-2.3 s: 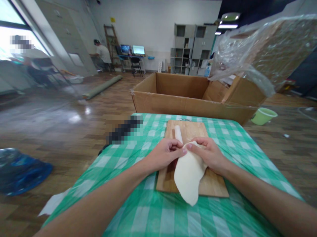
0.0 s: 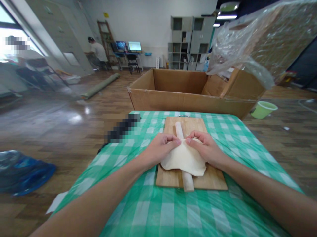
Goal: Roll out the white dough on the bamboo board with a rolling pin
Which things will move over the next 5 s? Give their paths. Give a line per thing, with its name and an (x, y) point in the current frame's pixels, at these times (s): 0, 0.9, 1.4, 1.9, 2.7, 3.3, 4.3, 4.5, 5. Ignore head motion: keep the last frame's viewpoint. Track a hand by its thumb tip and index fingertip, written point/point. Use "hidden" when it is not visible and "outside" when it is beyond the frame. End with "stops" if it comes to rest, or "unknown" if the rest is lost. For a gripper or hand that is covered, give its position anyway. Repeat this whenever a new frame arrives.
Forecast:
white dough sheet: (184, 159) (188, 170) (192, 171) (191, 164) (189, 137) (190, 137) (188, 137) (186, 139) (185, 152)
left hand: (183, 143)/(181, 149) (184, 144)/(181, 153) (186, 145)/(180, 154) (184, 138)/(181, 145) (188, 143)/(185, 146) (185, 142)/(184, 144) (189, 148)/(186, 151) (184, 138)/(187, 149) (185, 139)/(184, 152)
right hand: (185, 140)/(188, 145) (182, 146)/(185, 157) (182, 147)/(185, 159) (183, 144)/(180, 152) (184, 142)/(184, 141) (186, 138)/(186, 135) (187, 138)/(188, 139) (187, 139)/(186, 141) (185, 140)/(183, 146)

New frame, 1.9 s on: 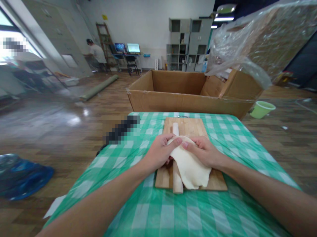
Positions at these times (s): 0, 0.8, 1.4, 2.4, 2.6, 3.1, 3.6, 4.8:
white dough sheet: (190, 164) (188, 137) (189, 137) (187, 138) (186, 139) (185, 152) (183, 153) (183, 145)
left hand: (183, 138)/(181, 146) (187, 143)/(184, 146) (184, 142)/(184, 144) (188, 148)/(185, 152) (184, 139)/(187, 149) (184, 140)/(183, 152) (179, 137)/(179, 144) (187, 146)/(185, 141)
right hand: (182, 144)/(179, 152) (183, 142)/(183, 141) (185, 138)/(185, 135) (186, 138)/(187, 139) (186, 139)/(185, 142) (184, 141)/(182, 147) (182, 146)/(184, 156) (184, 145)/(185, 150)

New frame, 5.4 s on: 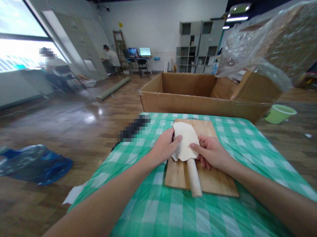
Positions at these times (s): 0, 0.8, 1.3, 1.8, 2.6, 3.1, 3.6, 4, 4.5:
white dough sheet: (185, 141) (194, 130) (194, 130) (194, 130) (194, 130) (194, 130) (200, 142) (201, 141) (209, 132)
left hand: (180, 136)/(179, 137) (131, 144)/(127, 138) (131, 145)/(126, 141) (131, 144)/(126, 141) (130, 143)/(124, 138) (129, 141)/(121, 129) (203, 138)/(193, 135) (204, 134)/(200, 122) (211, 132)/(206, 127)
right hand: (188, 145)/(193, 149) (152, 131)/(161, 144) (126, 135)/(136, 148) (126, 139)/(137, 148) (131, 128)/(134, 146) (175, 123)/(183, 131) (202, 133)/(201, 131) (204, 133)/(202, 128) (215, 124)/(211, 124)

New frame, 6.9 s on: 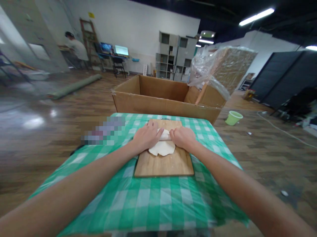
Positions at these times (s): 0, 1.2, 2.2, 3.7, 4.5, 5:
wooden rolling pin: (165, 136) (162, 132) (160, 133) (161, 133) (162, 133) (163, 129)
left hand: (162, 130)/(157, 128) (158, 127)/(152, 129) (155, 132)/(155, 127) (156, 131)/(156, 126) (156, 131)/(157, 127) (161, 123)/(161, 122)
right hand: (172, 132)/(175, 136) (170, 128)/(172, 133) (166, 133)/(168, 126) (163, 135)/(167, 127) (165, 138)/(167, 131) (166, 129)/(171, 129)

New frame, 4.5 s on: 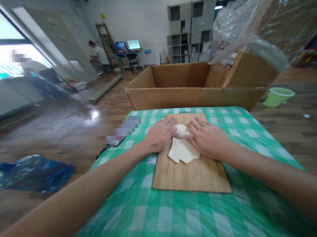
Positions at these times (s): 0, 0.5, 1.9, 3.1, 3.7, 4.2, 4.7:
wooden rolling pin: (181, 132) (182, 125) (178, 129) (177, 129) (178, 124) (178, 119) (177, 123)
left hand: (174, 128)/(175, 122) (179, 116)/(179, 115) (171, 120)/(168, 114) (172, 124)/(169, 123) (172, 117)/(175, 112) (167, 108)/(170, 103) unknown
right hand: (185, 137)/(187, 127) (186, 124)/(192, 122) (183, 121)/(189, 118) (179, 127)/(186, 117) (178, 118)/(182, 113) (180, 107)/(185, 104) (178, 116)/(185, 114)

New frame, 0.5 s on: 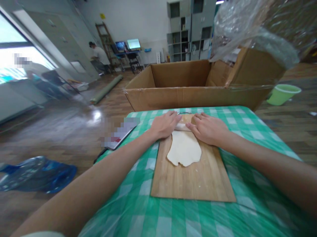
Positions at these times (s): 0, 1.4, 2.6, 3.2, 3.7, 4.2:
wooden rolling pin: (183, 127) (178, 131) (177, 131) (178, 125) (179, 120) (177, 124)
left hand: (179, 118)/(179, 116) (171, 122)/(168, 115) (172, 126)/(169, 125) (172, 118)/(175, 113) (167, 109)/(170, 103) unknown
right hand: (187, 126)/(193, 124) (183, 123)/(190, 120) (179, 129)/(186, 118) (178, 119)/(183, 114) (180, 107)/(186, 104) (178, 118)/(186, 115)

